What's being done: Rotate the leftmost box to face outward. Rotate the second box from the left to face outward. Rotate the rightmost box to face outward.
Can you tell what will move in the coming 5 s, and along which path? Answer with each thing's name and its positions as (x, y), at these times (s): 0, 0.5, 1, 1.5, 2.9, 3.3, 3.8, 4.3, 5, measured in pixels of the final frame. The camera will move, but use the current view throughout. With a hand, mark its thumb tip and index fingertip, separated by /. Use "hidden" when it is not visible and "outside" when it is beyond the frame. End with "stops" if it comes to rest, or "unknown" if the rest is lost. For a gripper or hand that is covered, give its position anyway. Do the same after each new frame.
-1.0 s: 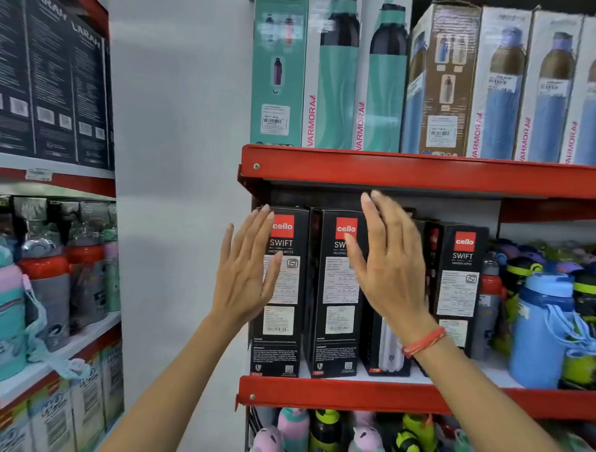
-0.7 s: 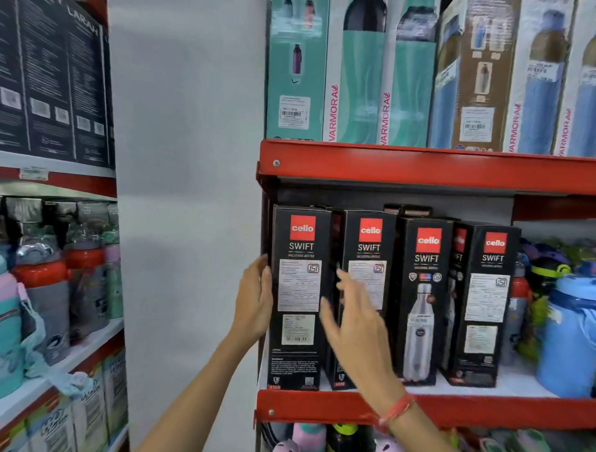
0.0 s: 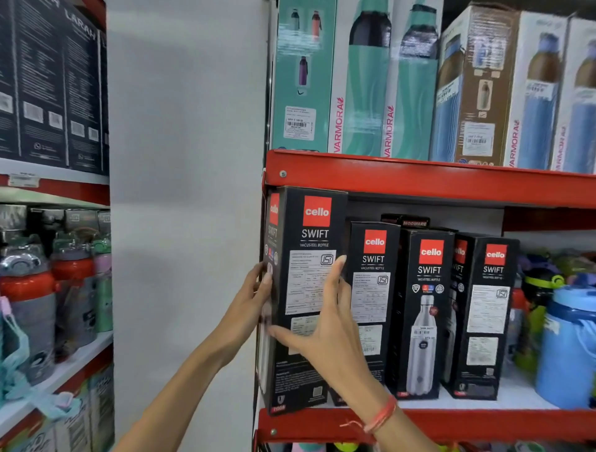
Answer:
black Cello Swift bottle box: (303, 300) (292, 308) (299, 312) stops
black Cello Swift bottle box: (484, 318) (484, 318) (484, 318) (484, 318) (484, 318) (484, 318) (487, 317) (502, 315) (501, 306)
left hand: (273, 273)/(273, 256) (279, 319)/(259, 261) (290, 320)/(270, 268) (290, 319)/(272, 280) (372, 314)/(344, 272) (362, 318)/(333, 283) (432, 304)/(423, 308) (498, 317)/(471, 288) (513, 315)/(466, 278)
right hand: (265, 328)/(346, 254) (302, 333)/(332, 249) (305, 313)/(326, 263) (335, 308)/(389, 272) (385, 310)/(401, 248) (381, 313)/(395, 258) (456, 309)/(502, 282) (492, 325)/(522, 298) (516, 323)/(493, 286)

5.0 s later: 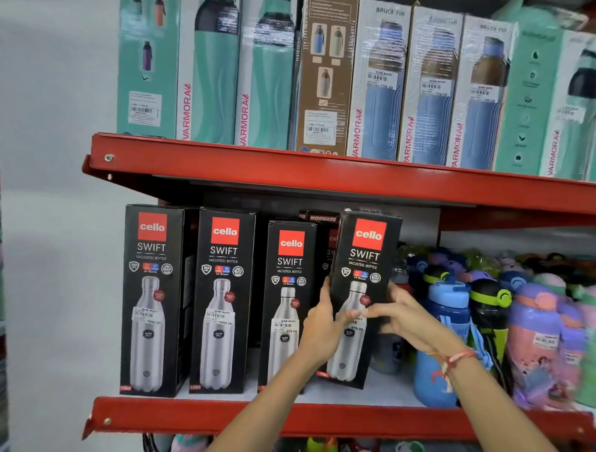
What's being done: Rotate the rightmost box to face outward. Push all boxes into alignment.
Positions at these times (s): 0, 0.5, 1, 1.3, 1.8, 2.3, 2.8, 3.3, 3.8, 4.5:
black Cello Swift bottle box: (152, 301) (152, 301) (152, 301) (152, 301) (144, 303) (144, 306) stops
black Cello Swift bottle box: (359, 299) (354, 311) stops
left hand: (359, 308)/(330, 271) (344, 320)/(321, 290) (248, 315)/(258, 305) (127, 331)/(128, 310) (83, 346)/(104, 318) (93, 363)/(105, 334) (200, 351)/(191, 324) (152, 361)/(182, 341) (242, 358)/(259, 342) (247, 365)/(263, 350)
right hand: (362, 317)/(356, 279) (355, 313)/(361, 283) (290, 316)/(287, 294) (176, 346)/(182, 319) (135, 355)/(169, 317) (181, 357)/(195, 330) (226, 350)/(248, 326) (216, 373)/(241, 339) (304, 350)/(312, 334) (297, 376)/(306, 343)

